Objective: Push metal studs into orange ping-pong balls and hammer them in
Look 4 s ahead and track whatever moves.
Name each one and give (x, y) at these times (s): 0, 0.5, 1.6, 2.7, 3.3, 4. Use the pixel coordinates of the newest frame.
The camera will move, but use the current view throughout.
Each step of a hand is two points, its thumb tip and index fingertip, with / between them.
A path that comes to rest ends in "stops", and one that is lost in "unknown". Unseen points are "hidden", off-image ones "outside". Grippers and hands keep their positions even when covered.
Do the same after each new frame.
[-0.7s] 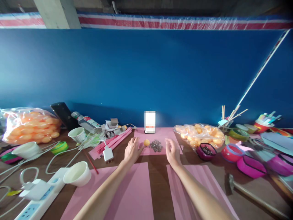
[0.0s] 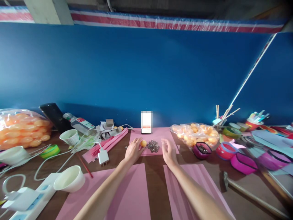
left hand: (145, 147)/(144, 138) (144, 143)/(144, 139) (147, 149)/(145, 142) (147, 150)/(145, 143) stops
right hand: (164, 142)/(162, 140) (164, 141)/(162, 139) (162, 138)/(159, 138) (168, 142)/(165, 141) (169, 143)/(166, 138) (171, 143)/(167, 140)

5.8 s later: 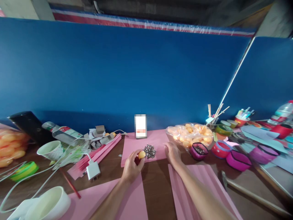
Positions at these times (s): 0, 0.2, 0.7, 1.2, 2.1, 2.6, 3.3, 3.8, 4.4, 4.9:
right hand: (167, 147)/(163, 144) (167, 147)/(163, 145) (165, 147)/(162, 146) (159, 146)/(157, 146) (155, 149)/(154, 150) (155, 150)/(154, 150) (155, 151)/(153, 151) (155, 151)/(152, 151) (153, 152)/(151, 153) (150, 154)/(149, 155)

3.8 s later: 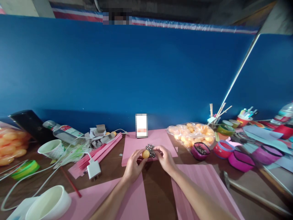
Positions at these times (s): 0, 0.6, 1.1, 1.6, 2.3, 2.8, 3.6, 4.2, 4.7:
right hand: (156, 151)/(153, 150) (154, 152)/(152, 153) (151, 154)/(150, 155) (151, 155)/(150, 156) stops

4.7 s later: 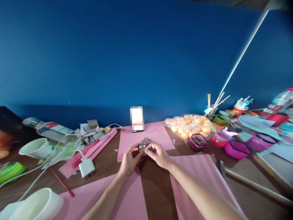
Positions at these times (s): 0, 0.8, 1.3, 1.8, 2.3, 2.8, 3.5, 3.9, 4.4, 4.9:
right hand: (146, 150)/(146, 152) (147, 151)/(146, 153) (146, 151)/(146, 153) (146, 151)/(146, 154) (146, 151)/(146, 153) (146, 151)/(147, 153) (147, 151)/(147, 151) (146, 150)/(147, 145) (145, 153)/(143, 146) (144, 154)/(144, 146)

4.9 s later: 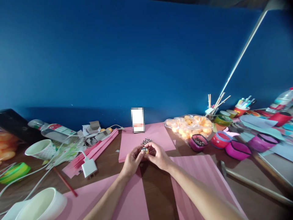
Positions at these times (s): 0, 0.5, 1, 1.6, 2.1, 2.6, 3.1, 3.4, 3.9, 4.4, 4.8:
left hand: (144, 151)/(145, 145) (144, 151)/(144, 145) (142, 151)/(144, 144) (143, 152)/(144, 145) (144, 152)/(142, 146) (145, 154)/(143, 148) (145, 153)/(146, 148) (145, 156)/(148, 148) (143, 152)/(146, 147) (143, 151)/(144, 144) (142, 152)/(146, 152)

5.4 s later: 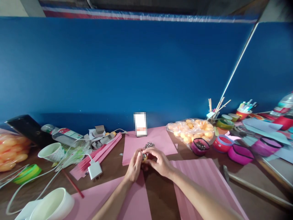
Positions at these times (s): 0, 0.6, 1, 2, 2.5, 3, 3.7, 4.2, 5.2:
orange ping-pong ball with metal studs: (144, 157) (144, 159) (146, 154) (147, 154) (137, 150) (141, 152) (144, 152) (145, 151) (146, 151)
left hand: (141, 153)/(147, 151) (139, 153)/(147, 149) (143, 153)/(144, 145) (146, 156)/(146, 145) (134, 148)/(139, 150) (138, 150)/(143, 151) (144, 153)/(141, 144) (146, 155)/(144, 145) (146, 155)/(144, 145)
right hand: (147, 160)/(144, 153) (144, 166)/(143, 154) (148, 156)/(146, 148) (150, 154)/(148, 148) (161, 142)/(159, 142) (159, 149)/(156, 150) (157, 145)/(156, 146) (150, 152)/(150, 153) (150, 152)/(149, 154)

